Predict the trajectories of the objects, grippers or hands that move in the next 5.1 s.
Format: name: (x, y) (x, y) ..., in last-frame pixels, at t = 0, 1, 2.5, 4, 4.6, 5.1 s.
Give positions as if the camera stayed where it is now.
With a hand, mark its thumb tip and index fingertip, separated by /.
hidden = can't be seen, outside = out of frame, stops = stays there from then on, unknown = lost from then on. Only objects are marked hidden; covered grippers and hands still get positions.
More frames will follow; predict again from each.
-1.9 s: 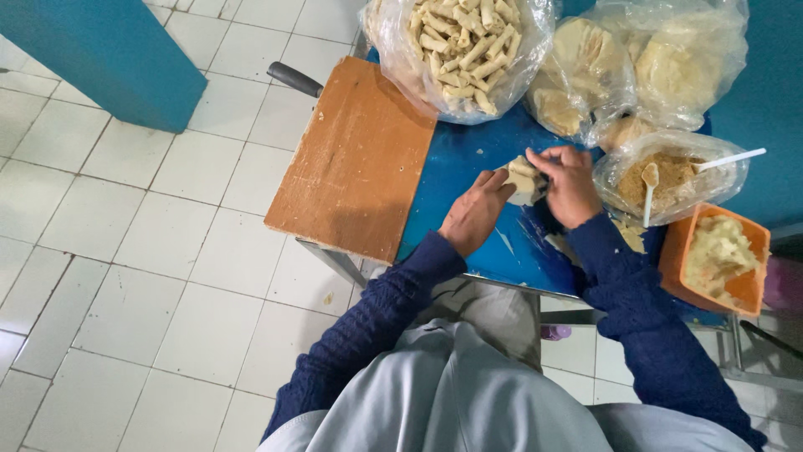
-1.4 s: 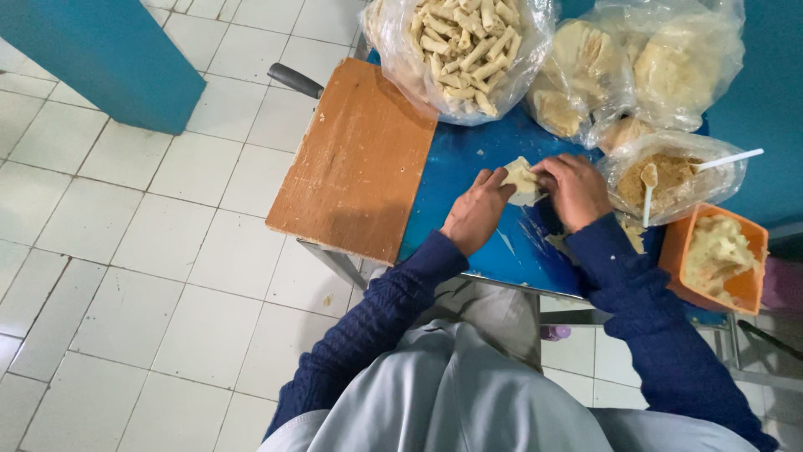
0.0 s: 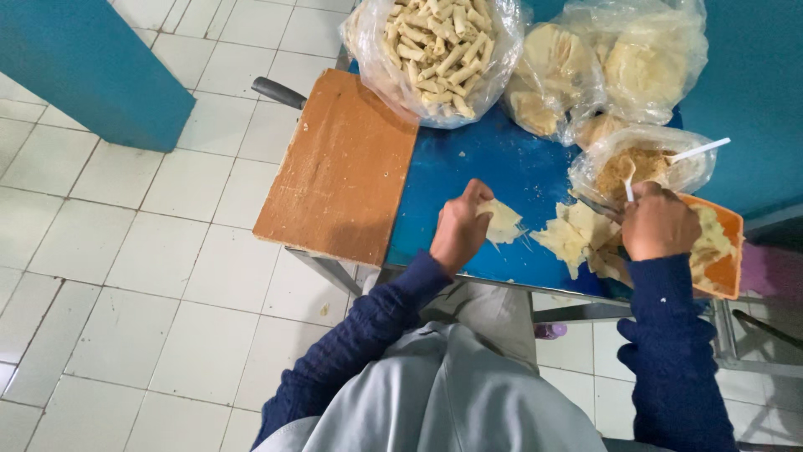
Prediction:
white plastic spoon: (629, 183) (649, 190) (580, 209) (652, 177) (640, 192) (640, 192)
pastry wrapper for a filled roll: (499, 221) (481, 223) (481, 223) (489, 223) stops
left hand: (488, 213)/(489, 194) (458, 237)/(458, 203) (453, 233)/(456, 204) (472, 237)/(476, 211) (485, 254)/(495, 222) (488, 258)/(489, 224)
right hand: (627, 199)/(634, 195) (671, 210)/(667, 203) (605, 229)/(600, 213) (673, 205)/(669, 199) (514, 239)/(512, 231) (502, 249)/(500, 223)

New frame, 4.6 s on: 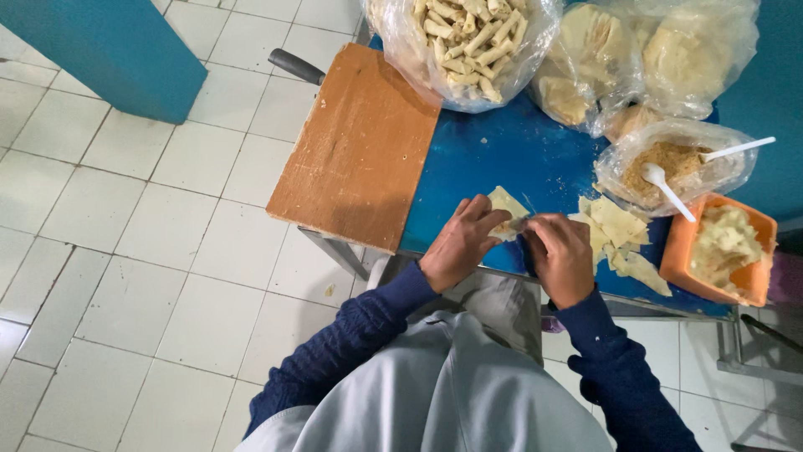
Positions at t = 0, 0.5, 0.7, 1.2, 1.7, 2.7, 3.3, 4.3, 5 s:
left hand: (498, 245)/(511, 213) (500, 249)/(505, 214) (499, 249)/(507, 216) (495, 248)/(499, 222) (482, 219)/(492, 217) (489, 212)/(491, 206) (491, 222)/(491, 203) (487, 215)/(483, 204) (472, 208)/(479, 193)
right hand: (529, 232)/(527, 223) (516, 240)/(516, 214) (515, 242)/(516, 215) (515, 226)/(514, 218) (508, 223)/(505, 217) (513, 233)/(508, 219) (509, 207)/(505, 175) (681, 213)/(684, 211) (677, 214)/(674, 205)

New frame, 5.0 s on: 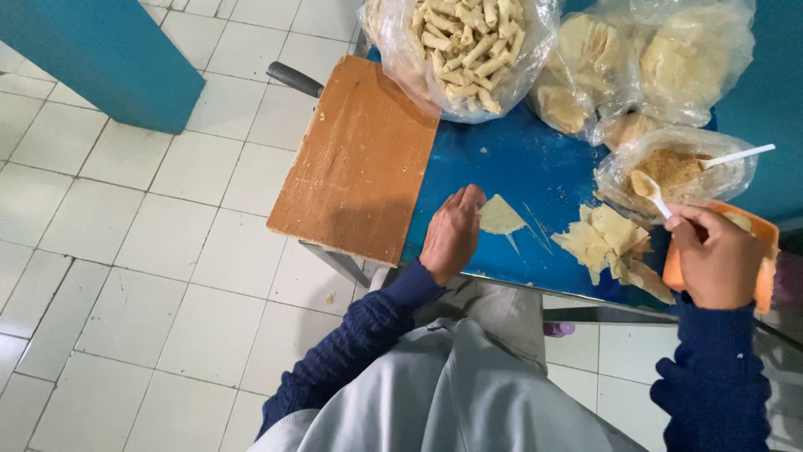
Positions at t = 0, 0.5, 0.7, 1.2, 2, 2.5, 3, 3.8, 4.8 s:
white plastic spoon: (657, 200) (516, 219) (514, 219) (514, 218) (699, 183) (647, 185) stops
left hand: (473, 216)/(479, 201) (469, 217)/(472, 191) (469, 212)/(474, 190) (474, 211)/(478, 188) (488, 229)/(490, 201) (490, 233)/(504, 205) (499, 231)/(509, 211) (493, 238)/(493, 212) (490, 216)/(489, 214)
right hand: (678, 219)/(674, 210) (537, 227)/(532, 217) (544, 230)/(528, 219) (546, 224)/(537, 217) (723, 207)/(717, 197) (524, 226)/(528, 220) (523, 225)/(526, 217) (505, 225)/(504, 220) (498, 221)/(504, 211)

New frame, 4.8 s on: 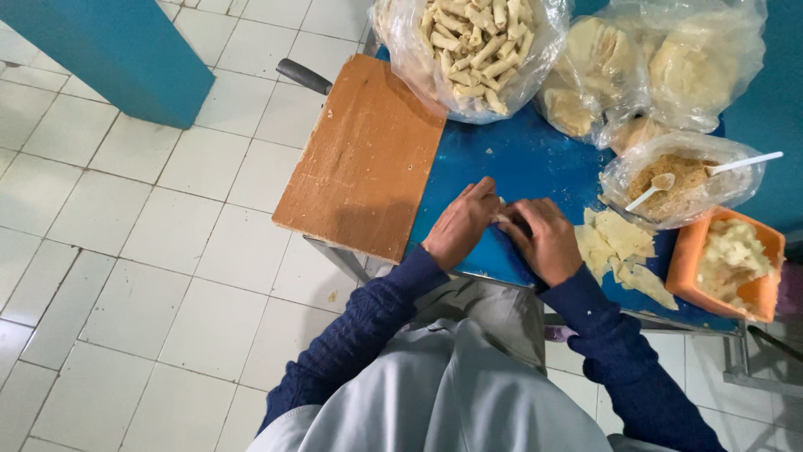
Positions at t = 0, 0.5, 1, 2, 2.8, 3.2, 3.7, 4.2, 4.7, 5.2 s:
pastry wrapper for a filled roll: (501, 212) (498, 208) (503, 206) (492, 188) hidden hidden hidden hidden hidden hidden
small stack of pastry wrappers: (568, 112) (568, 112) (568, 112) (568, 112) (568, 112) (567, 128) (566, 153) (495, 202) (494, 198) (487, 198)
left hand: (494, 217)/(493, 216) (490, 207)/(491, 206) (492, 206)/(493, 204) (462, 204)/(463, 171) (470, 205)/(468, 174) (471, 206)/(469, 176) (497, 208)/(530, 208) (479, 199)/(483, 195) (471, 194)/(485, 188) (473, 201)/(488, 195)
right hand: (502, 223)/(508, 213) (505, 214)/(508, 207) (518, 223)/(509, 206) (507, 186)/(495, 180) (593, 93)/(577, 89) (580, 104)/(578, 86) (567, 161)/(593, 148) (552, 124)/(544, 106) (547, 174)/(553, 167) (493, 222)/(501, 207)

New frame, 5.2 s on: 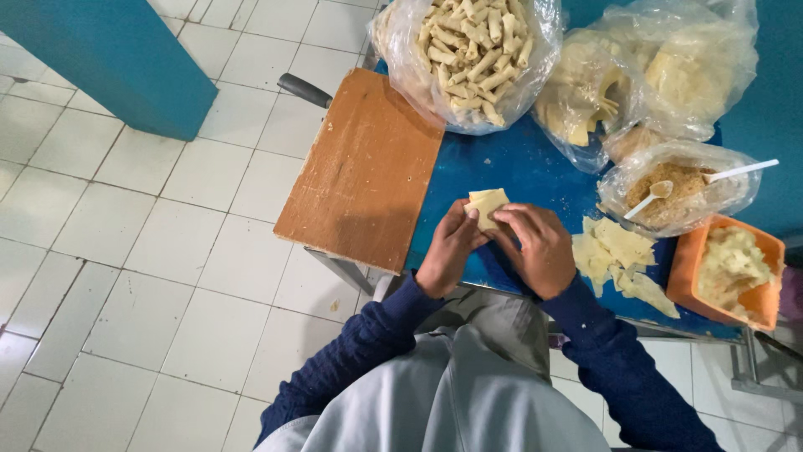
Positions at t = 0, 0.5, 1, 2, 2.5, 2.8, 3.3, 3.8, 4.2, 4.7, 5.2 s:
small stack of pastry wrappers: (487, 207) (466, 213) (461, 215) (462, 218) (465, 219) (464, 220) (465, 217) (480, 204) (478, 207) (478, 213) (479, 225)
clear plastic bag of pastry wrappers: (587, 94) (587, 94) (587, 94) (585, 80) (587, 78) (588, 76) (585, 78) stops
thin translucent wrapper piece: hidden (535, 162) (498, 191) stops
left hand: (473, 210)/(488, 204) (462, 216)/(455, 209) (456, 219)/(450, 212) (456, 219)/(451, 213) (457, 220)/(452, 214) (458, 221)/(454, 213) (458, 219)/(454, 209) (456, 206)/(479, 195) (468, 213)/(471, 217) (485, 230)/(474, 229) (472, 228)/(473, 226)
right hand: (494, 230)/(500, 216) (549, 168)/(551, 167) (565, 113)/(576, 78) (603, 102)/(626, 69) (590, 85)/(607, 77) (567, 95)/(614, 86) (574, 87)/(587, 78) (484, 228)/(487, 206) (485, 228)/(492, 216) (487, 231)/(490, 226) (520, 215)/(514, 218)

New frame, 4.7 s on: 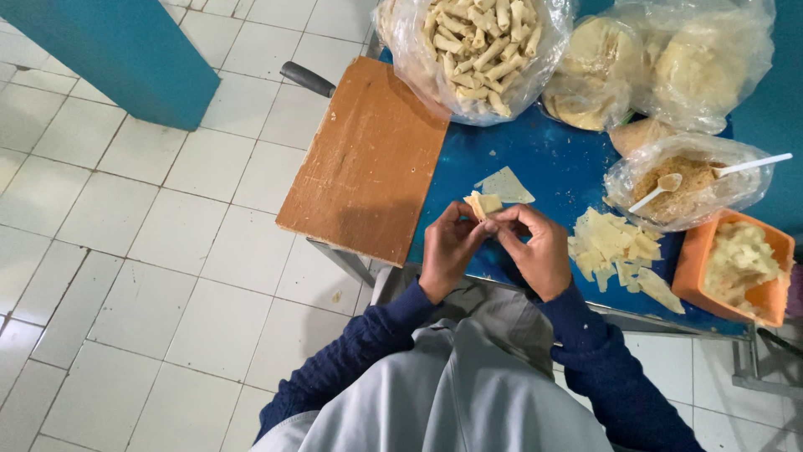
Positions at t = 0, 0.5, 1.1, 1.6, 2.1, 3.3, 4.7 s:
small stack of pastry wrappers: (482, 206) (483, 218) (475, 221) (481, 212) (478, 225) (481, 214) (468, 210)
left hand: (488, 224)/(477, 222) (475, 220)/(477, 219) (465, 223)/(467, 220) (469, 217)/(478, 219) (477, 219)/(464, 213) (482, 224)/(472, 216) (461, 213)/(458, 210)
right hand: (491, 224)/(494, 219) (524, 208)/(518, 212) (507, 206)/(509, 204) (493, 226)/(496, 216) (534, 205)/(529, 204) (488, 233)/(495, 217) (510, 223)/(506, 211)

